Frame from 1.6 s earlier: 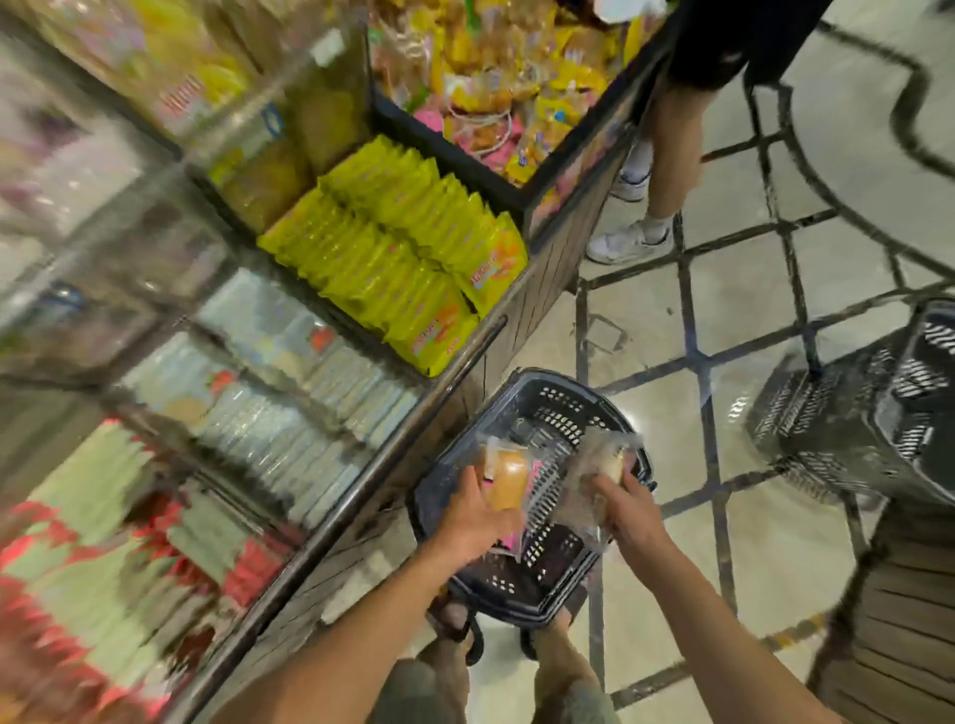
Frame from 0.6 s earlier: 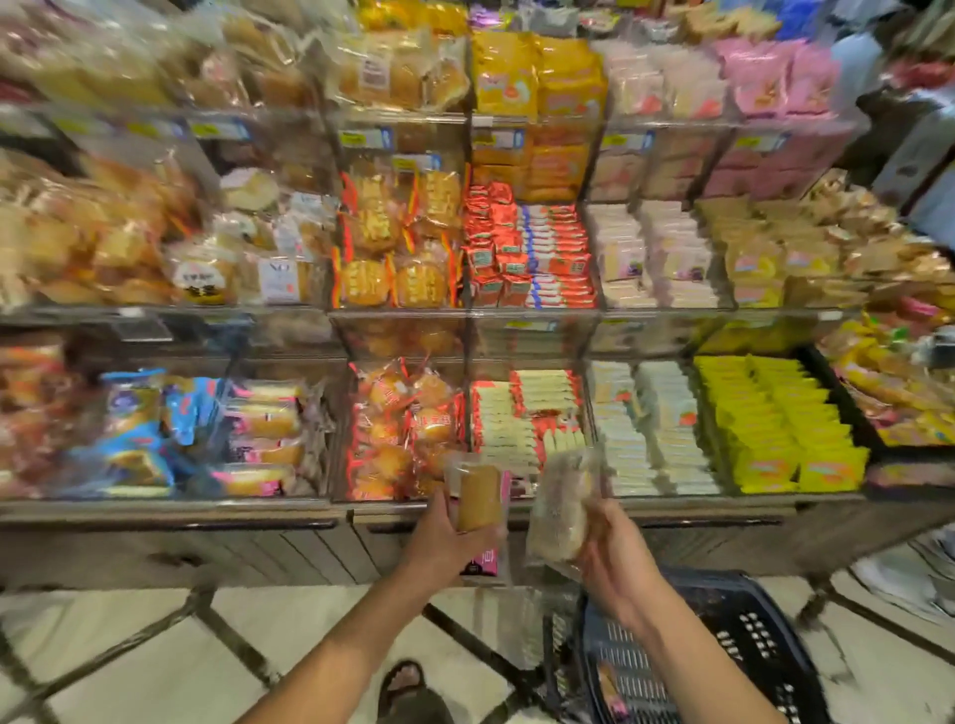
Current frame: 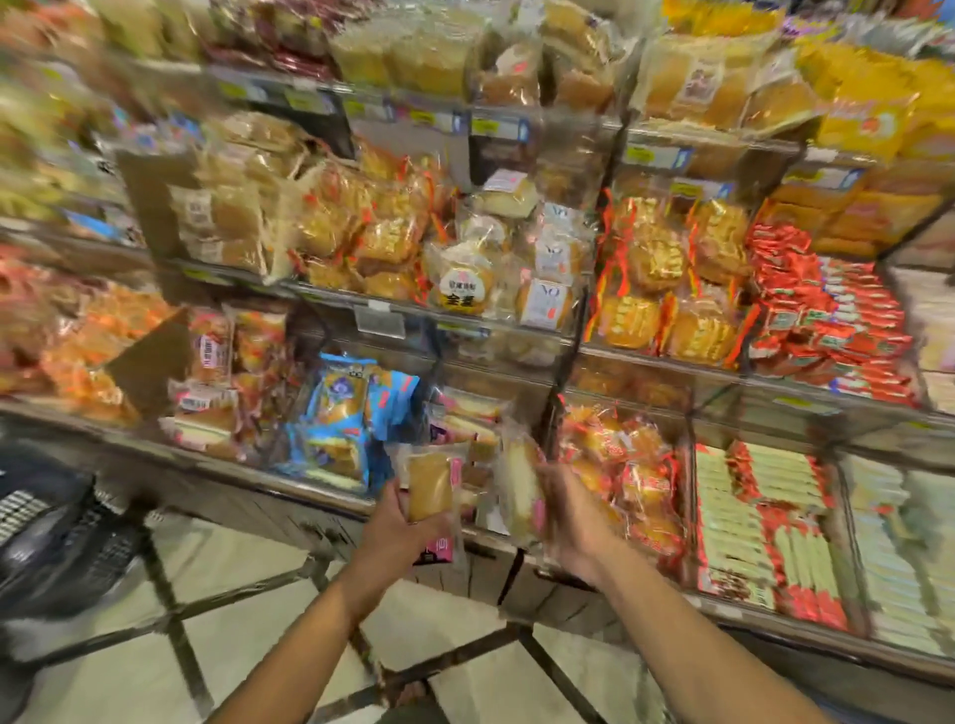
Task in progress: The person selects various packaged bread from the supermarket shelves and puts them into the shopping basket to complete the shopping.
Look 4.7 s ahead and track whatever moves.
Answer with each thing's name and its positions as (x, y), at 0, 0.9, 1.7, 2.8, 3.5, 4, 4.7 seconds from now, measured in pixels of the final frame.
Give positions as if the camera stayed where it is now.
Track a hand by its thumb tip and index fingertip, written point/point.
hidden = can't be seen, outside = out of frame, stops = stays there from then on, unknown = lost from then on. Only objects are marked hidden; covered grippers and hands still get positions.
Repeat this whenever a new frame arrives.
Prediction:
pink-label packaged bread: (430, 490) (342, 468) (439, 396) (470, 388) stops
pale bread in clear wrapper: (519, 485) (461, 426) stops
left hand: (458, 517)/(428, 483) (361, 469)/(335, 448) (418, 386)/(429, 393) (433, 451)/(449, 420) (600, 504)/(610, 465) outside outside
right hand: (537, 468)/(508, 478) (440, 474)/(444, 439) (431, 410)/(449, 388) (480, 405)/(496, 363) (703, 493)/(732, 463) outside outside

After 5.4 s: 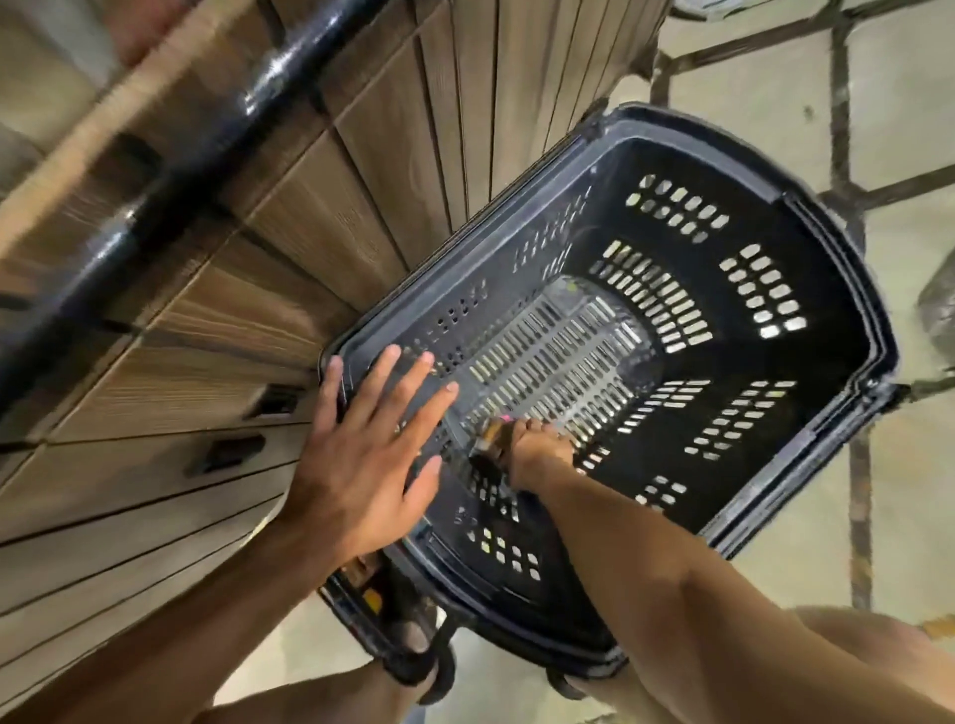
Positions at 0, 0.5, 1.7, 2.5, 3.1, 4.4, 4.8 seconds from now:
right hand: (519, 477)/(528, 428) (519, 448)/(535, 412) unknown

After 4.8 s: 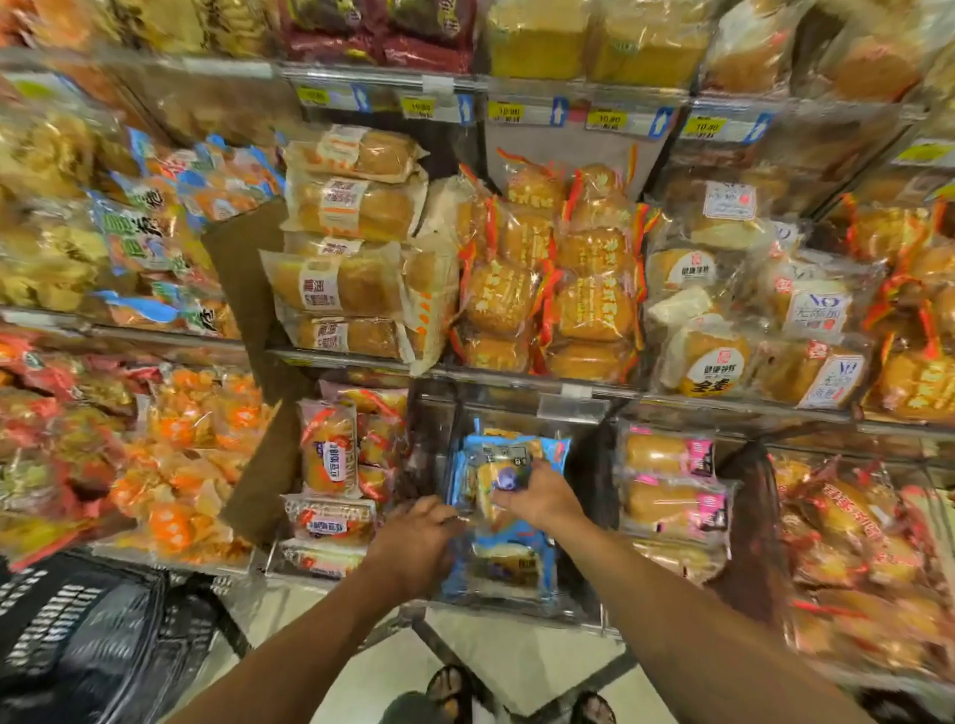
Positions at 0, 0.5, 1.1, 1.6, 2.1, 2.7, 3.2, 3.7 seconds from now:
blue-wrapped blueberry bread: (500, 481) (494, 469) (497, 495) (496, 500) (488, 508) stops
red-and-pink wrapped bread: (330, 449) (330, 449) (330, 449) (330, 449) (330, 449) (329, 442) (347, 470) (335, 465)
left hand: (443, 567)/(446, 550) (445, 557)/(466, 526) (440, 559)/(454, 548) (430, 554)/(444, 530) (322, 500)/(304, 479) (305, 534)/(318, 508) stops
right hand: (489, 491)/(520, 476) (499, 486)/(506, 433) (500, 514)/(499, 468) (502, 517)/(497, 460) (390, 468)/(395, 423) (314, 427)/(329, 403) (359, 472)/(372, 455) (345, 467)/(368, 443)

